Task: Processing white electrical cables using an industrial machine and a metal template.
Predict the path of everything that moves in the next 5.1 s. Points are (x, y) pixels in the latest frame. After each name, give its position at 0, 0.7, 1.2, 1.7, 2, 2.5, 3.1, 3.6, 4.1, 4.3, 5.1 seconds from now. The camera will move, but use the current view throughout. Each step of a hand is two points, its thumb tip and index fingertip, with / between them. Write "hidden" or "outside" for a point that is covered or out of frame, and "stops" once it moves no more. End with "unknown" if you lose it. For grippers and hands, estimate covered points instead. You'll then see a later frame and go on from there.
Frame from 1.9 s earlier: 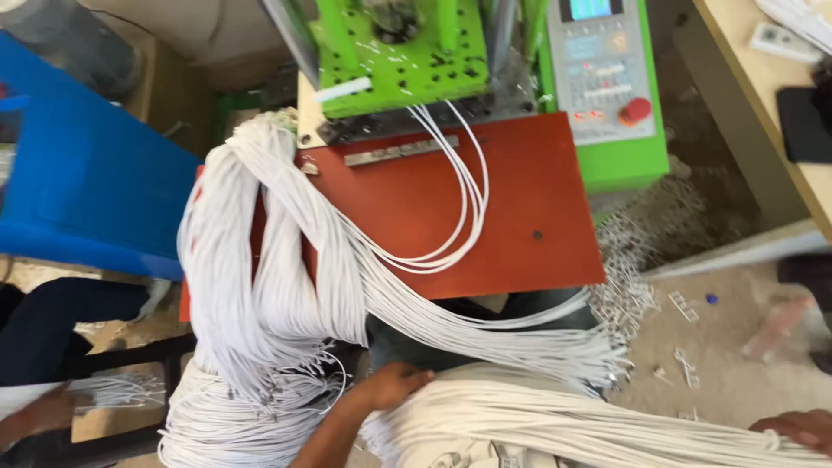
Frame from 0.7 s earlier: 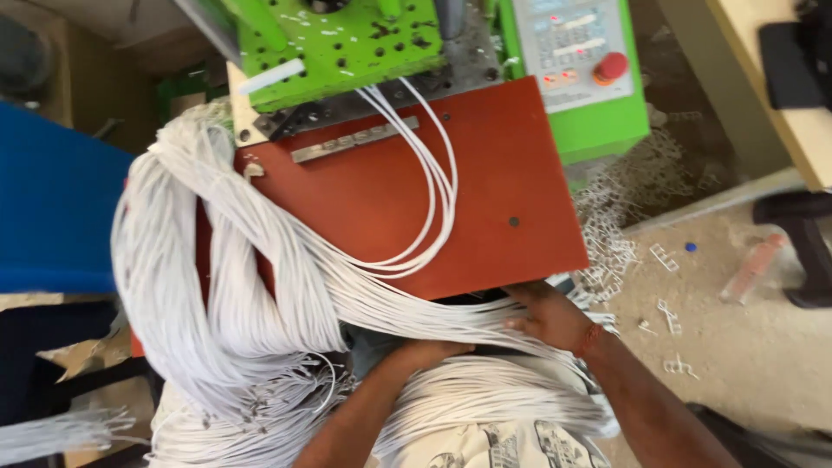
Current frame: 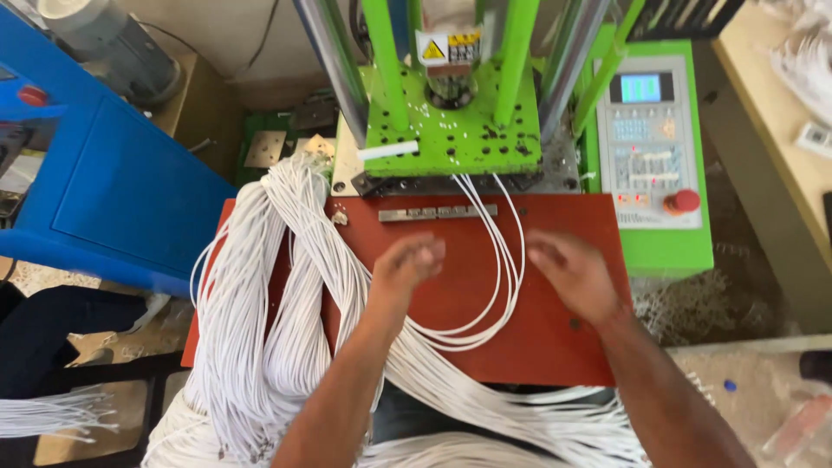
grey metal template bar: (438, 212) (438, 212) (445, 210) (508, 235) (525, 230) stops
bunch of four white cables: (511, 279) (496, 271) (473, 277) (457, 283) (494, 282) stops
bunch of four white cables: hidden hidden hidden hidden hidden hidden (486, 375) (482, 372) (573, 355) (569, 363) (593, 354)
left hand: (429, 256)/(432, 239) (450, 170)/(448, 155) (445, 172)/(447, 175) (414, 234)/(426, 224) (404, 317)/(408, 286) (452, 416)/(456, 378) (452, 398)/(452, 370) (457, 387)/(458, 361) (544, 394)/(531, 396) (551, 393)/(537, 395) (547, 244)/(544, 207)
right hand: (533, 255)/(534, 234) (484, 242)/(494, 198) (481, 218)/(482, 198) (567, 246)/(563, 244) (567, 371)/(562, 360) (484, 388)/(491, 382) (491, 393)/(492, 376) (496, 395)/(500, 388) outside/(620, 443) (648, 448)/(608, 391) (566, 279)/(566, 294)

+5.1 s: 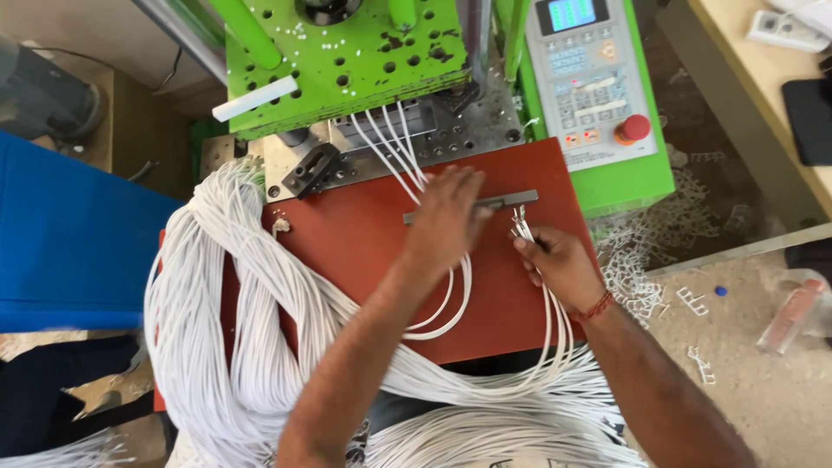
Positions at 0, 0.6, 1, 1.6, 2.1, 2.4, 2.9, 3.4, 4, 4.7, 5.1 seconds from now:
grey metal template bar: (476, 207) (467, 193) (463, 194) (463, 197) (461, 196) (457, 195) (453, 197) (448, 199) (446, 201) (440, 205) (431, 229)
bunch of four white cables: (556, 319) (522, 301) (496, 306) (507, 301) (495, 300) (492, 300) (495, 286) (483, 287) (491, 285) (487, 290) (486, 297)
left hand: (487, 212)/(476, 173) (442, 238)/(427, 223) (442, 242)/(427, 225) (443, 241)/(428, 229) (442, 243)/(426, 232) (441, 244)/(426, 232) (439, 244)/(424, 231) (435, 246)/(423, 235) (436, 247)/(423, 234) (440, 250)/(426, 232) (424, 203)/(400, 164)
right hand: (516, 244)/(520, 259) (470, 234)/(474, 225) (460, 231)/(462, 223) (489, 226)/(492, 219) (478, 225)/(485, 220) (474, 225)/(479, 218) (501, 198)/(497, 195) (477, 207)/(481, 200) (496, 191)/(499, 183) (482, 195)/(489, 187) (376, 114)/(374, 89)

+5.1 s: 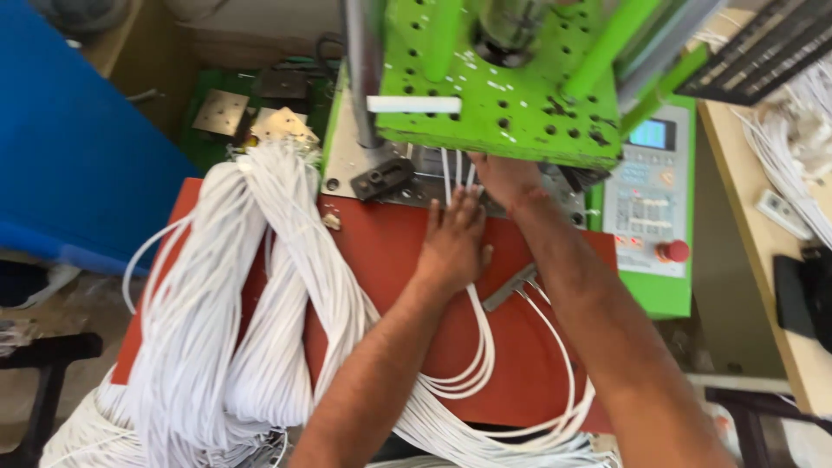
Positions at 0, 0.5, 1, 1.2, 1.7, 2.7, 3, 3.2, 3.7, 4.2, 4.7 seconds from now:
grey metal template bar: (517, 282) (517, 282) (517, 282) (517, 282) (517, 282) (517, 282) (528, 280) (514, 262) hidden hidden hidden
grey metal template bar: hidden hidden hidden hidden hidden (468, 218) (463, 236) stops
bunch of four white cables: (484, 328) (484, 328) (484, 328) (484, 328) (493, 319) (337, 418) (297, 443) hidden hidden hidden hidden
bunch of four white cables: (572, 371) (572, 371) (572, 371) (572, 371) (572, 371) (572, 371) (598, 376) (589, 368) (537, 291) (529, 272) (524, 277)
left hand: (488, 249)/(478, 204) (495, 247)/(481, 204) (492, 245)/(479, 200) (489, 237)/(467, 181) (488, 214)/(441, 187) unknown
right hand: (472, 149)/(479, 127) (469, 150)/(473, 138) (623, 313)/(626, 288) (623, 262)/(631, 240) (533, 140)/(517, 145) (535, 220)/(538, 209) (539, 279)/(539, 264) (524, 262)/(527, 252) (504, 137)/(508, 127) (499, 145)/(498, 129) (505, 159)/(503, 140)

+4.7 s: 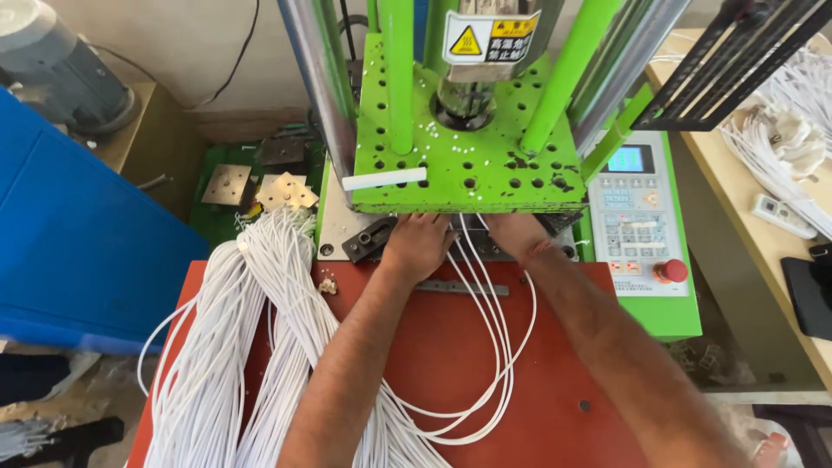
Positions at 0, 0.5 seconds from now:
right hand: (483, 205)/(479, 187) (458, 231)/(458, 212)

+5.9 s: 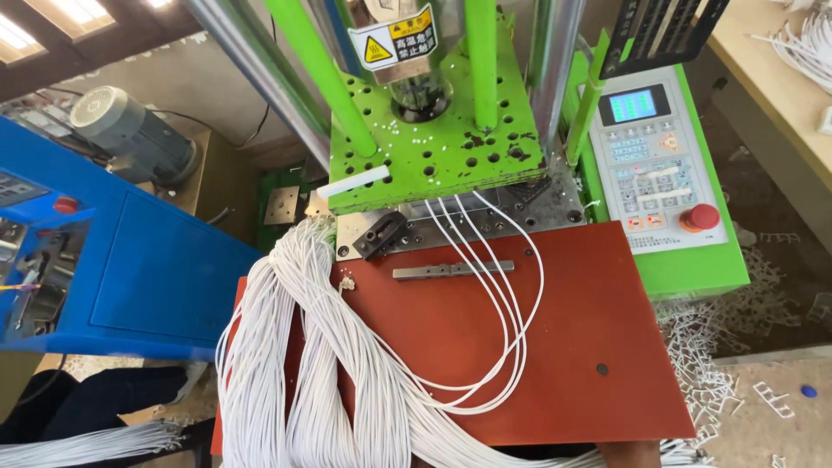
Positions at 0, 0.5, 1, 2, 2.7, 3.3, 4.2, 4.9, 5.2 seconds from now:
grey metal template bar: (454, 269) (454, 269) (454, 269) (454, 269) (454, 269) (441, 273) (616, 322) (594, 372) (586, 367)

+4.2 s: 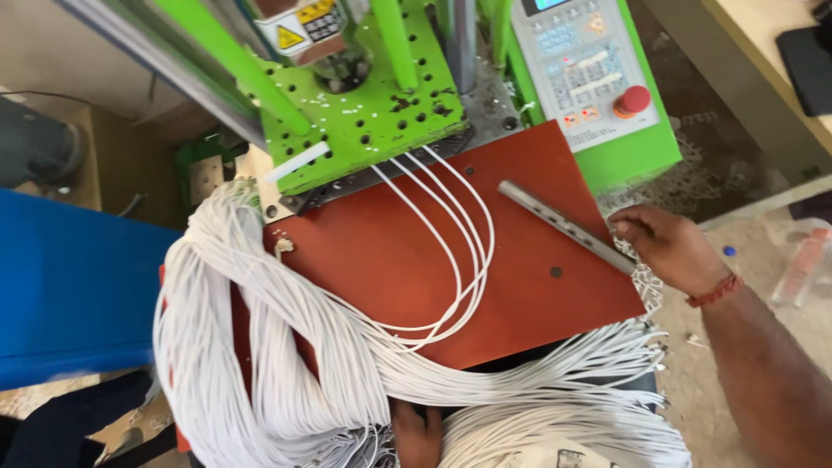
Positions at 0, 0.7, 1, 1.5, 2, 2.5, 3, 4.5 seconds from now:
grey metal template bar: (567, 227) (553, 277) (544, 274) (551, 268) stops
bunch of four white cables: hidden hidden hidden (458, 381) (462, 380) (470, 383) (520, 373) (593, 367)
left hand: (433, 404)/(404, 380) (432, 399)/(407, 379) (431, 403)/(406, 382) (446, 409)/(449, 368) (451, 402)/(447, 369) (450, 412)/(453, 387) (499, 460)/(487, 439) (540, 294)/(539, 257)
right hand: (622, 228)/(611, 219) (572, 279)/(556, 263) (558, 296)/(546, 278) (496, 398)/(489, 382) (483, 396)/(479, 396) (483, 400)/(487, 395) (553, 384)/(550, 369) (583, 371)/(570, 390)

